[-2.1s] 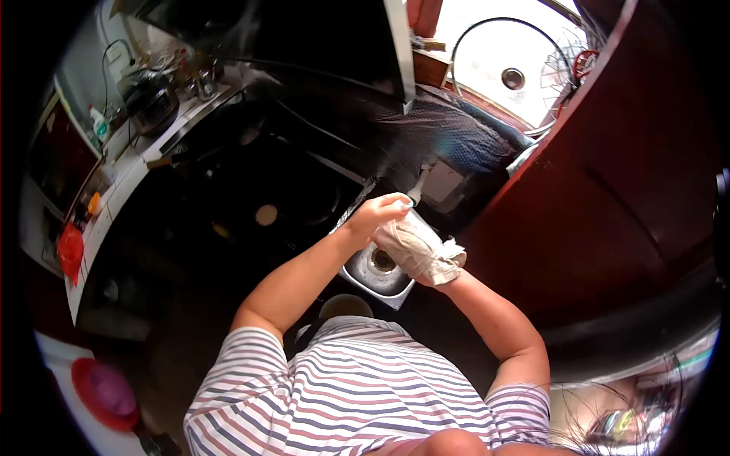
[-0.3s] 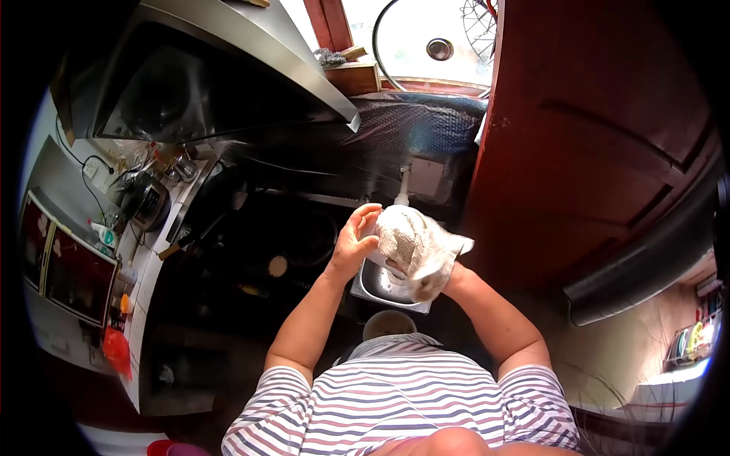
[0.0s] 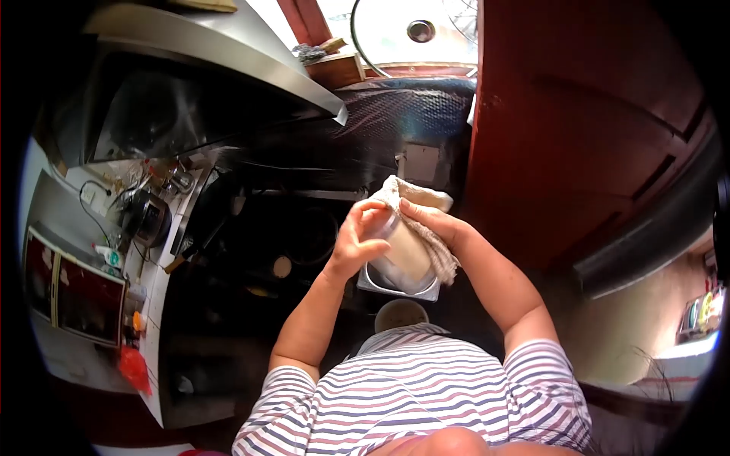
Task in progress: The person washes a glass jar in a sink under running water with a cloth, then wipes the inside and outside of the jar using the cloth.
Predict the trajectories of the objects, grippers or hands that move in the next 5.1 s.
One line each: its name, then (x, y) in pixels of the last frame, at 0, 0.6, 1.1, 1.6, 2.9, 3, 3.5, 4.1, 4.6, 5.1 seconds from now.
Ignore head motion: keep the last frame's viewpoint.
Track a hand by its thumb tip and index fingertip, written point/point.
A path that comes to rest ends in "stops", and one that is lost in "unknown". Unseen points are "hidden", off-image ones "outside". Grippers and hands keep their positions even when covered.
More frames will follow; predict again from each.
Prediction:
clear jar with cream label: (400, 253) (388, 254) (374, 254) (359, 250) (382, 253) (388, 265) (408, 273) (399, 274) (404, 282) (394, 251)
beige dishcloth: (424, 228) (421, 257) (403, 260) (402, 247) (422, 249) (404, 258) (434, 282) (424, 260) (432, 286) (428, 265)
left hand: (387, 244)/(385, 205) (371, 218)/(363, 213) (364, 241)/(363, 227) (354, 250)/(364, 246) (366, 266)/(365, 246) (378, 264)/(379, 245) (375, 270)/(394, 253) (387, 258)/(389, 256) (390, 265)/(395, 261) (379, 263)/(382, 253)
right hand: (403, 198)/(386, 216) (396, 217)/(384, 225) (395, 224)/(389, 228) (402, 218)/(389, 217) (423, 229)/(414, 228) (396, 256)/(395, 250) (419, 244)/(408, 246) (432, 243)/(422, 239) (422, 246)/(407, 250) (425, 236)/(423, 227)

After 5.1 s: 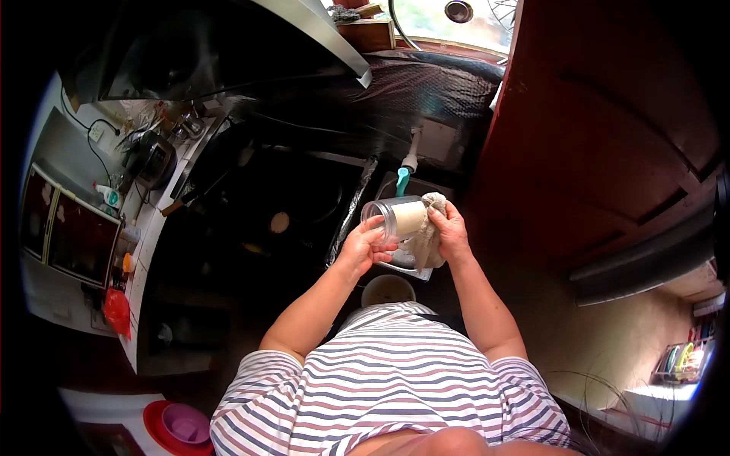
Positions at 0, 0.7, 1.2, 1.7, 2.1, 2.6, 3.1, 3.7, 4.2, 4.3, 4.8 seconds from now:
clear jar with cream label: (396, 218) (387, 226) (387, 219) (399, 234) (389, 220) (382, 219) (379, 213) (376, 208) (372, 208) (374, 210) (369, 218)
beige dishcloth: (428, 237) (402, 234) (452, 236) (426, 245) (430, 238) (400, 253) (413, 239) (403, 253) (411, 243) (411, 227) (386, 257)
left hand: (379, 227)/(383, 219) (390, 242)/(393, 230) (372, 234)/(381, 230) (382, 245)/(389, 234) (377, 228)/(383, 232) (375, 237)/(374, 223) (367, 233)/(376, 224) (367, 231)/(364, 213) (361, 223)/(372, 218) (363, 226)/(372, 220) (370, 237)/(364, 222)
right hand: (430, 207)/(429, 198) (398, 209)/(397, 201) (443, 208)/(446, 205) (410, 208)/(408, 202) (408, 218)/(412, 193) (390, 225)/(399, 208) (423, 194)/(419, 195) (383, 220)/(390, 223) (417, 216)/(416, 213) (437, 201)/(437, 194) (382, 215)/(381, 210)

